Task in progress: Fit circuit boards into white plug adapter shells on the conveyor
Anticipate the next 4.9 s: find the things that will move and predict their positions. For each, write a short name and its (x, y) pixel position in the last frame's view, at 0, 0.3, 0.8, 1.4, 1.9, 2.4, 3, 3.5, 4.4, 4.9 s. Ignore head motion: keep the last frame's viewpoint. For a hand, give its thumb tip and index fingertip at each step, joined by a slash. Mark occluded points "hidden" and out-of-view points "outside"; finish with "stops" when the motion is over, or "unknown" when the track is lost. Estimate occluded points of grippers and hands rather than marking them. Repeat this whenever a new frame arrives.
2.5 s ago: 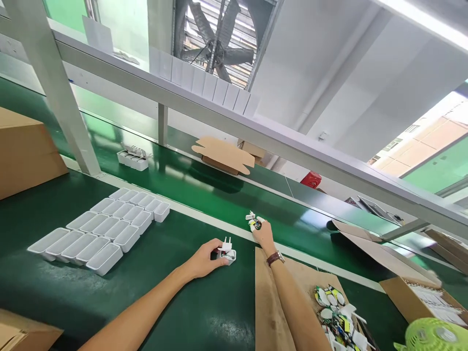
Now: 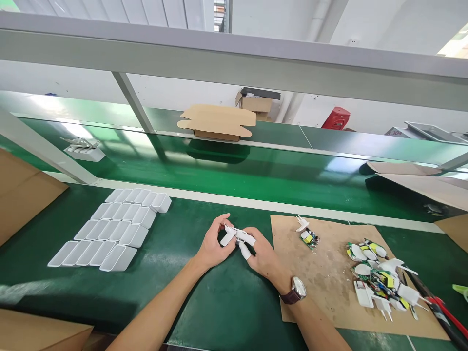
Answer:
white adapter shell: (228, 238) (239, 237) (244, 237) (239, 235) (262, 218) stops
white adapter shell: (164, 203) (164, 203) (164, 203) (164, 203) (164, 203) (163, 203) (236, 227) (232, 233) stops
circuit board with plug: (309, 237) (309, 237) (309, 237) (309, 237) (309, 237) (309, 237) (310, 238) (265, 256) (261, 250) (253, 241)
left hand: (233, 236)/(230, 216) (245, 252)/(228, 212) (248, 253)/(239, 222) (237, 240)/(237, 220) (263, 229)/(261, 207) (163, 206)/(162, 205) (236, 239)/(232, 239) (232, 245)/(233, 229) (235, 251)/(234, 220) (234, 247)/(232, 219)
right hand: (244, 243)/(235, 232) (247, 235)/(241, 226) (248, 232)/(237, 232) (244, 243)/(241, 240) (219, 279)/(223, 272) (223, 274)/(219, 270) (311, 241)/(311, 224) (271, 268)/(265, 244) (267, 258)/(254, 238) (261, 249)/(254, 227)

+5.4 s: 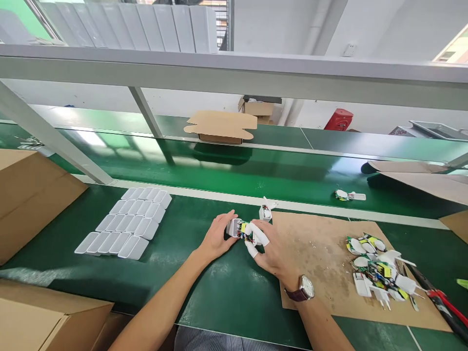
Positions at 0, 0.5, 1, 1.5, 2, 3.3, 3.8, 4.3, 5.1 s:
circuit board with plug: (247, 231) (246, 231) (246, 230) (245, 230) (245, 229) (247, 237) (234, 224) stops
left hand: (237, 234)/(235, 211) (236, 234)/(238, 213) (239, 235)/(239, 213) (239, 236)/(240, 213) (239, 235)/(239, 213) (239, 242)/(242, 217) (236, 229)/(232, 208) (239, 233)/(230, 208) (234, 229)/(238, 221)
right hand: (252, 240)/(249, 222) (252, 240)/(248, 222) (251, 240)/(249, 219) (251, 240)/(249, 220) (251, 239)/(250, 221) (246, 246)/(247, 224) (246, 240)/(237, 229) (248, 239)/(237, 231) (247, 239)/(238, 227)

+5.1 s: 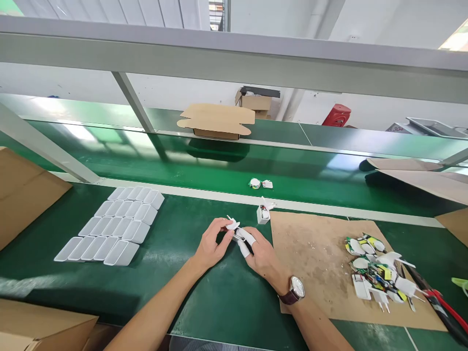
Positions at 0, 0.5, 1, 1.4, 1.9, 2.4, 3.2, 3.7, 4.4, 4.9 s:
white adapter shell: (234, 233) (235, 230) (239, 233) (237, 232) (238, 212) (256, 215) stops
white adapter shell: (127, 254) (127, 254) (127, 254) (127, 254) (127, 254) (127, 254) (127, 254) (121, 254) (220, 227) (227, 232)
circuit board with plug: (257, 183) (257, 183) (257, 183) (257, 183) (257, 183) (233, 183) (243, 303) (223, 305) (248, 268) (244, 253)
left hand: (230, 230)/(234, 222) (230, 231)/(232, 221) (242, 243)/(228, 216) (242, 241)/(230, 214) (244, 222)/(238, 197) (230, 185)/(225, 178) (228, 244)/(227, 243) (126, 255)/(122, 255) (212, 219)/(222, 212) (228, 239)/(230, 213)
right hand: (243, 240)/(234, 228) (241, 241)/(235, 233) (244, 232)/(232, 233) (245, 230)/(234, 229) (274, 216)/(272, 205) (277, 228)/(276, 213) (253, 242)/(252, 226) (234, 265)/(220, 245) (249, 247)/(239, 229) (248, 244)/(246, 226)

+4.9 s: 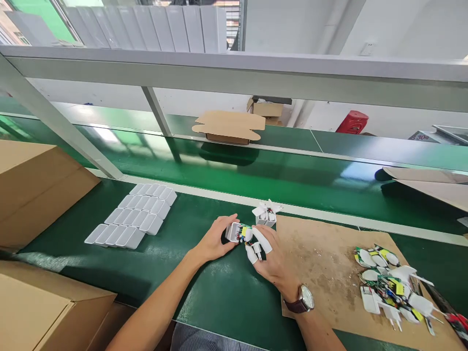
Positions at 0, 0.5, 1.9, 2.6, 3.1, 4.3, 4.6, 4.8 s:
white adapter shell: (233, 232) (232, 234) (234, 236) (240, 236) (240, 241) (237, 237) (242, 237) (243, 239)
circuit board with plug: (246, 235) (242, 234) (240, 239) (231, 237) (229, 235) hidden hidden hidden
left hand: (234, 239)/(237, 213) (235, 240)/(241, 217) (237, 240)/(241, 218) (238, 238)/(237, 215) (239, 240)/(228, 207) (231, 227)/(234, 219) (246, 254)/(234, 216) (248, 251)/(242, 224)
right hand: (253, 244)/(252, 226) (251, 247)/(247, 227) (252, 247)/(246, 228) (247, 247)/(244, 230) (249, 246)/(239, 235) (242, 245)/(238, 234) (249, 236)/(242, 229) (250, 233)/(238, 233)

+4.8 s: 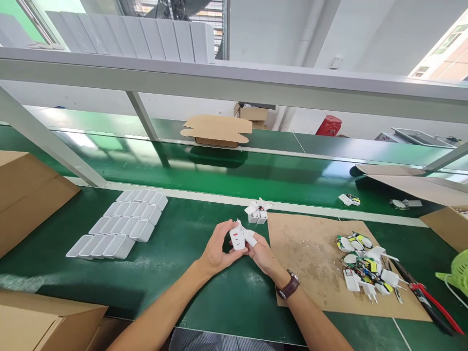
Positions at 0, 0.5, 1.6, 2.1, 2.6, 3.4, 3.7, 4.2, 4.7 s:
white adapter shell: (238, 238) (234, 234) (244, 217) stops
white adapter shell: (146, 231) (146, 231) (148, 222) (217, 225) (226, 225) stops
circuit board with plug: (351, 200) (351, 200) (351, 200) (351, 200) (351, 200) (306, 214) (304, 234) stops
circuit board with plug: (402, 205) (402, 205) (402, 205) (402, 205) (402, 205) (402, 205) (402, 205) (318, 184) (233, 253)
left hand: (243, 249)/(235, 223) (239, 242)/(230, 217) (155, 222)/(149, 216) (219, 227)/(216, 230) (233, 233)/(224, 209) (229, 232)/(226, 217) stops
right hand: (244, 230)/(232, 232) (243, 231)/(235, 228) (260, 230)/(259, 216) (271, 224)/(266, 208) (319, 213)/(319, 204) (306, 219)/(300, 207) (322, 209)/(319, 200) (323, 183)/(319, 187) (242, 241)/(238, 240)

